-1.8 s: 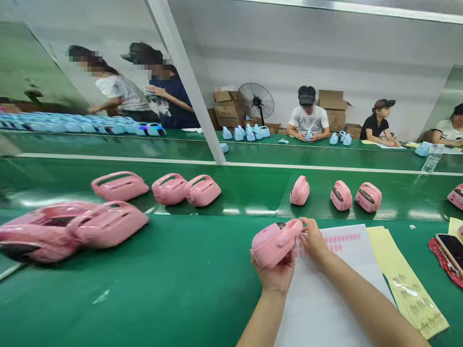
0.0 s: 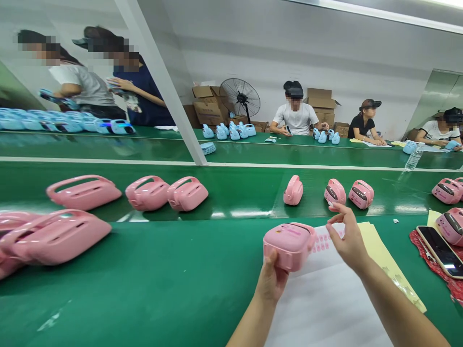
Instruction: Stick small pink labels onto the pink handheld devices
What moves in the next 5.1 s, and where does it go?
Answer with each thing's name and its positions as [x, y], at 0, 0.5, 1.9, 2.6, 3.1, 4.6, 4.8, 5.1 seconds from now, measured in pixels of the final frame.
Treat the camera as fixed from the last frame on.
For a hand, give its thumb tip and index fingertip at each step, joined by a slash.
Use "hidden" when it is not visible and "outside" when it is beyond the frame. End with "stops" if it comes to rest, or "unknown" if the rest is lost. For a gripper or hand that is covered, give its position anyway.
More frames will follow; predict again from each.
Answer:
pink handheld device with handle: [288, 246] [319, 262] [320, 265] [319, 266] [321, 265] [335, 188] stops
pink handheld device with handle: [293, 191] [293, 191] [293, 191] [293, 191] [293, 191] [304, 190] [302, 193] [291, 249]
left hand: [274, 250]/[276, 229] [318, 281]/[312, 244] [320, 284]/[314, 248] [317, 281]/[316, 247] [320, 282]/[312, 244] [313, 278]/[320, 268] [306, 259]/[304, 246] [279, 265]/[287, 237]
right hand: [329, 226]/[330, 207] [319, 251]/[321, 230] [315, 253]/[322, 222] [333, 262]/[336, 243] [321, 255]/[332, 222] [301, 187]/[310, 176] [303, 188]/[310, 179] [316, 225]/[316, 223]

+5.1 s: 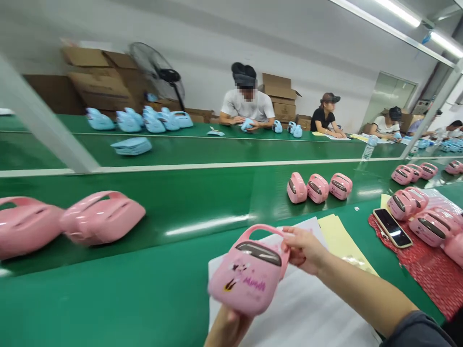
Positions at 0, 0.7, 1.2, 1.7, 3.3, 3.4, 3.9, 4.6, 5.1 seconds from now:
pink handheld device with handle: [248, 273] [262, 267] [268, 271] [270, 273] [195, 281] [187, 281] [217, 279] [217, 281] [170, 300]
left hand: [233, 295]/[246, 254] [233, 260]/[248, 245] [254, 264]/[256, 245] [260, 268]/[249, 252] [135, 317]/[185, 261] [132, 321]/[189, 257] [180, 302]/[223, 253] [183, 304]/[229, 254] [163, 296]/[193, 257]
right hand: [279, 234]/[280, 230] [351, 250]/[356, 257] [341, 241]/[344, 249] [278, 263]/[283, 267] [239, 255]/[237, 238] [243, 251]/[245, 233] [239, 262]/[258, 235] [242, 265]/[245, 246] [241, 254]/[235, 233]

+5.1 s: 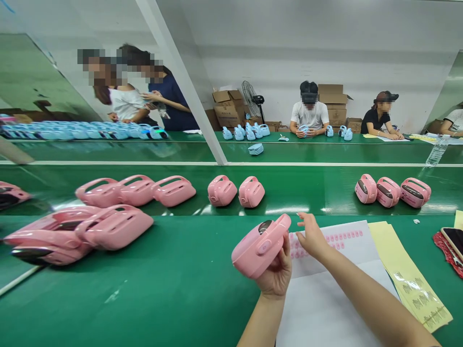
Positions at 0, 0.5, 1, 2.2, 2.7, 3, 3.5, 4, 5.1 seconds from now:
pink handheld device with handle: [260, 248] [270, 245] [293, 246] [326, 252] [337, 259] [336, 259] [334, 259] [335, 259] [356, 191]
left hand: [258, 244]/[272, 224] [259, 250]/[275, 230] [275, 249]/[293, 232] [330, 278]/[307, 227] [338, 280]/[332, 240] [338, 281]/[331, 241] [338, 280]/[329, 240] [337, 278]/[330, 241] [332, 274]/[336, 259]
right hand: [300, 232]/[297, 214] [308, 224]/[313, 209] [314, 246]/[307, 227] [340, 235]/[339, 210] [337, 250]/[334, 226] [339, 249]/[339, 231] [339, 247]/[343, 235] [341, 258]/[344, 246] [358, 188]/[360, 180]

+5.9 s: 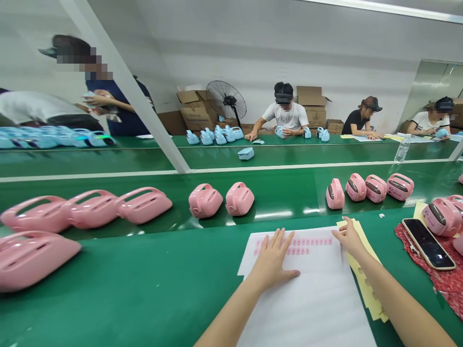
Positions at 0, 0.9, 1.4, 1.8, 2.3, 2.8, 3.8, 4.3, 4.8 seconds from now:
white sheet of pink labels: [300, 281] [312, 269] [285, 285] [263, 306] outside [289, 313] [291, 273] [289, 276] [286, 275]
left hand: [295, 272]/[293, 233] [303, 264]/[295, 233] [244, 268]/[230, 242] [239, 295]/[253, 255] [233, 311]/[246, 271] [244, 287]/[254, 262] [298, 262]/[305, 226] [301, 266]/[304, 236] [297, 240]/[297, 225]
right hand: [334, 228]/[342, 214] [334, 249]/[332, 224] unknown

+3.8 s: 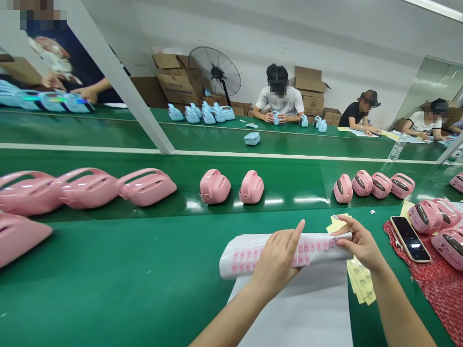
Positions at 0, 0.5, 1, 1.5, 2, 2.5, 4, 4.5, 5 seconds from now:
white sheet of pink labels: [297, 270] [293, 271] [286, 265] [292, 272] [296, 275] [295, 277] [294, 286] [292, 206] [303, 305]
left hand: [294, 254]/[305, 222] [296, 257]/[301, 230] [292, 233]/[293, 218] [302, 227]/[298, 222] [304, 227]/[299, 227] [295, 228]/[285, 230] [279, 236]/[270, 223] [272, 182]/[260, 182] [247, 311]/[251, 314]
right hand: [336, 240]/[334, 218] [331, 234]/[332, 218] [319, 217]/[321, 202] [316, 220]/[316, 209] [312, 228]/[310, 213] [310, 224]/[310, 211] [299, 229]/[306, 208] [320, 183]/[324, 173] [339, 283]/[328, 262]

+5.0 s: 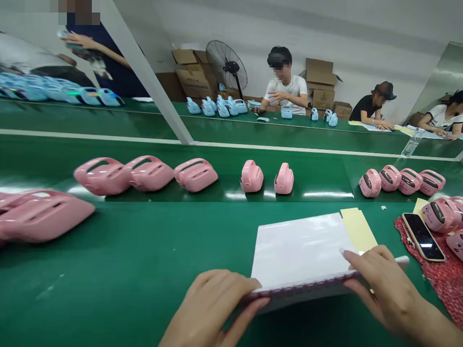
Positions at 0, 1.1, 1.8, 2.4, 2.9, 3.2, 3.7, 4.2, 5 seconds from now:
pink handheld device with handle: [284, 179] [284, 179] [284, 179] [284, 179] [291, 176] [291, 178] [292, 259] [300, 250] [299, 251]
white sheet of pink labels: [311, 291] [305, 274] [307, 270] [310, 269] [315, 266] stops
yellow sticker backing sheet: [360, 231] [360, 231] [360, 231] [360, 231] [360, 231] [360, 231] [360, 231] [360, 231] [416, 211]
left hand: [261, 290]/[264, 294] [317, 303]/[321, 274] [291, 319]/[290, 277] [292, 317]/[309, 293] [296, 318]/[308, 293] [281, 295]/[288, 275] [254, 276]/[271, 241] [264, 250]/[275, 231] [267, 254]/[280, 236]
right hand: [349, 272]/[339, 251] [323, 239]/[316, 227] [328, 246]/[326, 227] [344, 242]/[342, 223] [292, 182]/[304, 169] [293, 182]/[302, 170] [332, 242]/[334, 223] [369, 249]/[380, 237] [418, 239]/[430, 236]

